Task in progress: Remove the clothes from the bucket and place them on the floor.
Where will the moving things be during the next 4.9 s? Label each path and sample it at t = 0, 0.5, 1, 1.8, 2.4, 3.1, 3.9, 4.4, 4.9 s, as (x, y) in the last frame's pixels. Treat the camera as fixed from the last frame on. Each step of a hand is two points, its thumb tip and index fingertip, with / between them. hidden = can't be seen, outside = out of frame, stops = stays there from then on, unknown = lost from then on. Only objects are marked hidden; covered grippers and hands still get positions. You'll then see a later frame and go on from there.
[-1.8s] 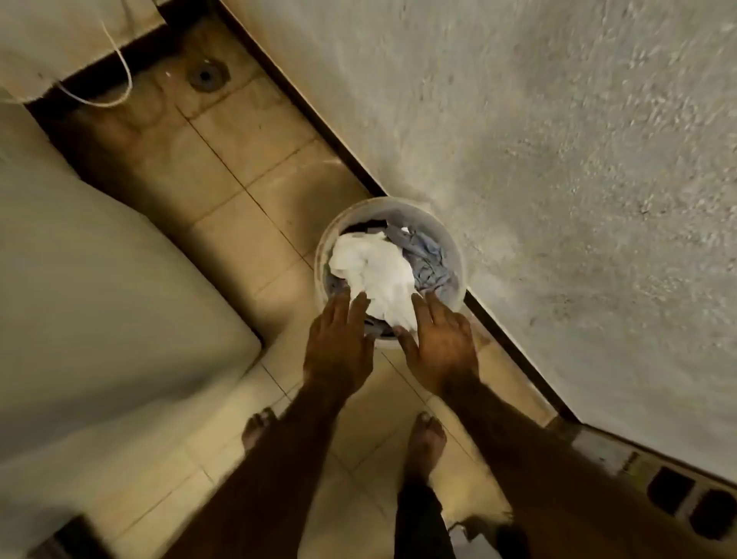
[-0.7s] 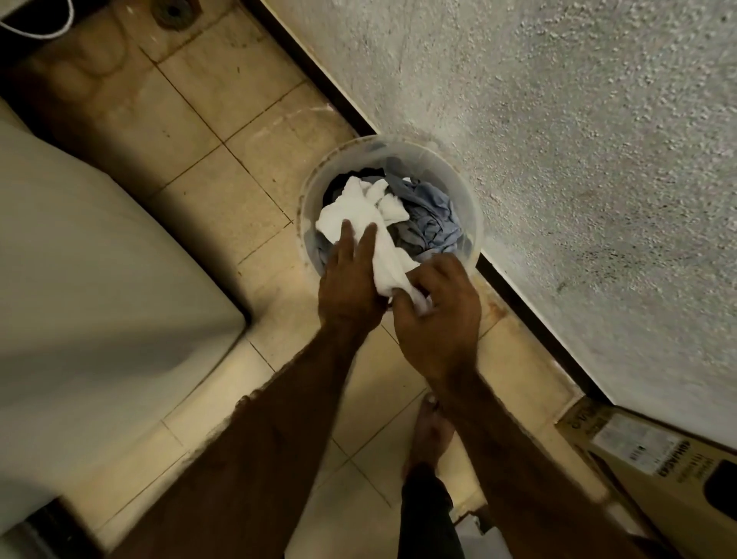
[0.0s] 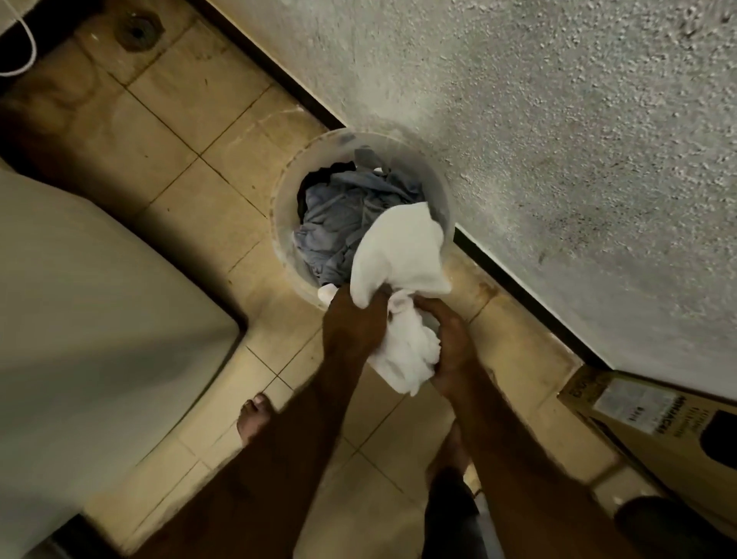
white garment: (401, 288) (481, 385) (452, 313) stops
grey-blue garment: (340, 219) (340, 219) (340, 219) (317, 211) (308, 232) (317, 269) (293, 309) (295, 290) (287, 317)
left hand: (391, 284)/(377, 286) (487, 365)/(475, 354) (484, 361)/(457, 338) (338, 286)/(336, 267) (359, 254)/(372, 276) (344, 287)/(351, 308) (334, 302)/(334, 315) (310, 262)/(337, 292) (328, 306)/(333, 310)

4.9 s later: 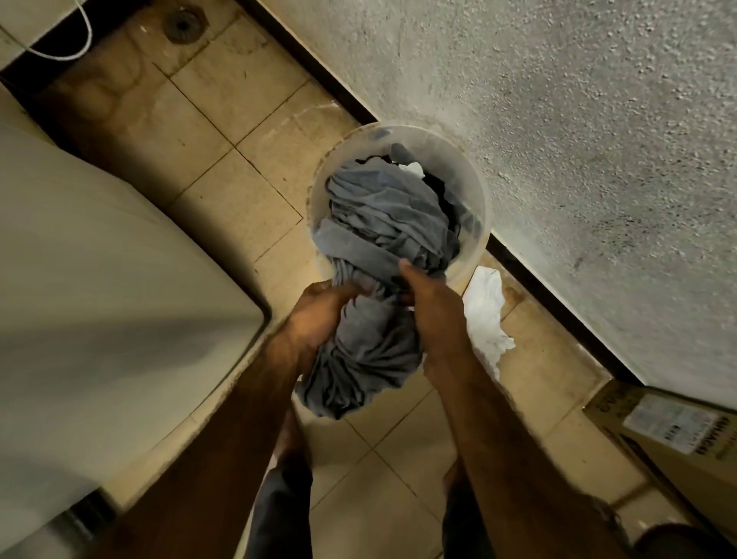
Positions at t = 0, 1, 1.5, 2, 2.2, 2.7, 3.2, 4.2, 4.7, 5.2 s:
grey-blue garment: (380, 271) (374, 289) (389, 294) (354, 284) (368, 302) (369, 246) (380, 231) (347, 231) (368, 236) (382, 237)
left hand: (368, 292)/(372, 297) (376, 377)/(378, 382) (404, 478)/(352, 486) (325, 277)/(344, 287) (367, 391)/(362, 404) (342, 214)/(382, 237) (386, 242)/(380, 242) (349, 266)/(313, 223) (347, 221)/(344, 203) (367, 215)/(377, 191)
right hand: (393, 262)/(395, 270) (410, 223)/(430, 235) (387, 178)/(441, 156) (403, 270)/(387, 304) (397, 259)/(369, 262) (351, 285)/(345, 268) (427, 240)/(408, 252) (369, 213)/(354, 198) (404, 205)/(420, 204) (437, 210)/(427, 219)

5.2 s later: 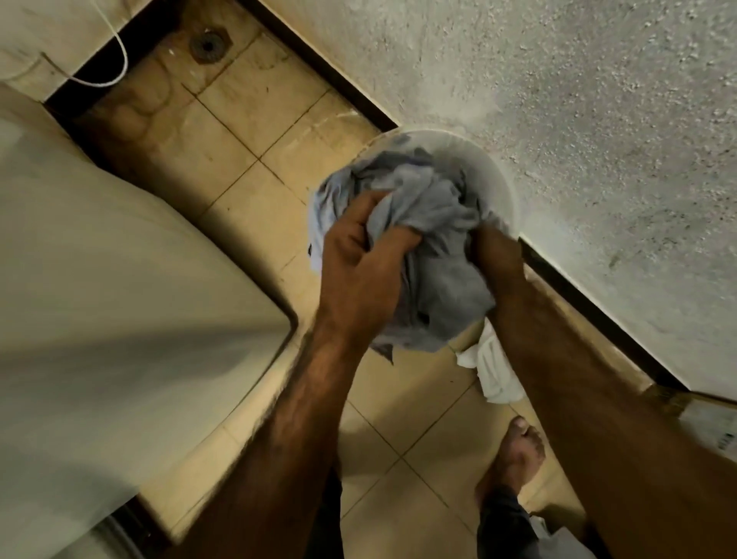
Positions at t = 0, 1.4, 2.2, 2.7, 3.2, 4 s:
grey-blue garment: (415, 242) (402, 227) (393, 240) (394, 241) (389, 284) (393, 285)
left hand: (404, 221)/(412, 197) (375, 224)/(366, 240) (404, 304)/(392, 297) (401, 300)/(391, 292) (435, 426)/(430, 420) unknown
right hand: (466, 213)/(456, 222) (440, 240)/(434, 251) (417, 240)/(404, 238) (462, 239)/(446, 258) (386, 284)/(418, 253) (384, 314)/(369, 307)

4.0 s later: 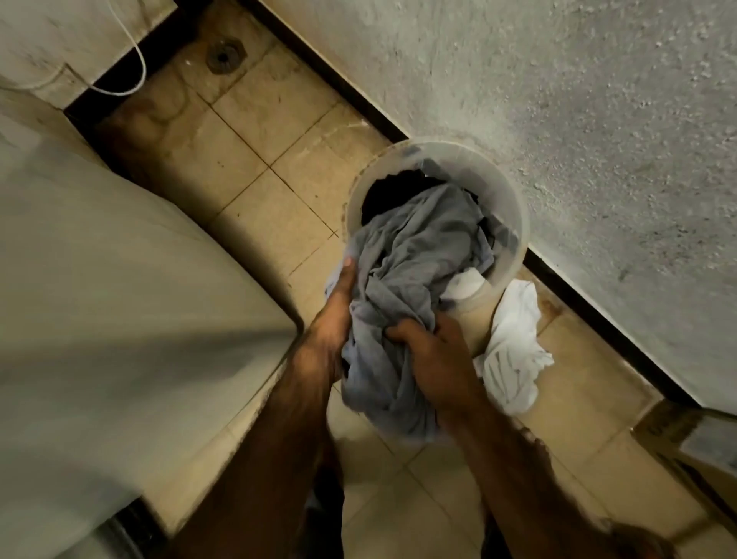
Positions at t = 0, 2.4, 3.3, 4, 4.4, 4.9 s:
grey-blue garment: (403, 294) (390, 347) (364, 394) (356, 379) stops
white garment: (464, 285) (464, 285) (464, 285) (464, 285) (464, 285) (408, 241)
right hand: (393, 323)/(378, 315) (383, 272)/(415, 265) (369, 349)/(354, 358) (359, 358)/(357, 369) (408, 299)/(406, 302) (422, 294)/(432, 279)

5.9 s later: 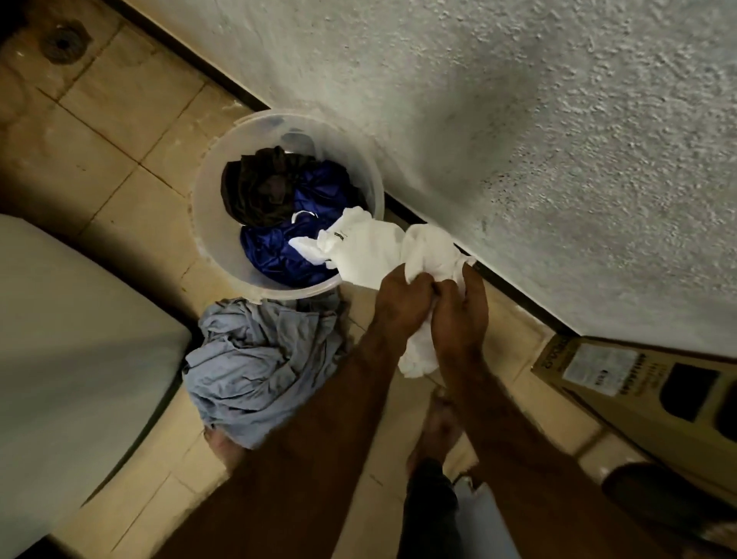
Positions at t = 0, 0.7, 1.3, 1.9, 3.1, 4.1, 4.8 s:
white garment: (391, 254) (407, 293) (481, 358) (435, 320) stops
dark brown garment: (261, 188) (261, 188) (261, 188) (261, 188) (266, 183) (270, 198) (223, 101)
left hand: (425, 282)/(435, 271) (466, 338)/(469, 335) (484, 380)/(489, 373) (448, 331)/(424, 313) (267, 203)/(262, 202) (260, 241)/(270, 239) (185, 133)/(212, 141)
right hand: (443, 280)/(454, 263) (460, 302)/(466, 306) (491, 341)/(488, 341) (466, 317)/(473, 317) (273, 234)/(271, 235) (285, 219)/(302, 201) (221, 72)/(214, 56)

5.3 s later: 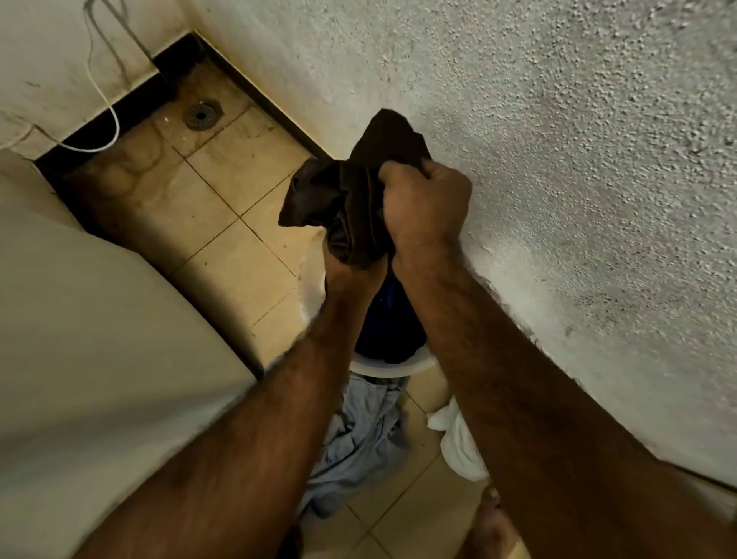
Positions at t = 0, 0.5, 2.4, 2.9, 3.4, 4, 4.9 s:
dark brown garment: (357, 190) (351, 249) hidden hidden (367, 396) (311, 410) (299, 385)
right hand: (383, 180)/(380, 168) (392, 237)/(395, 248) unknown

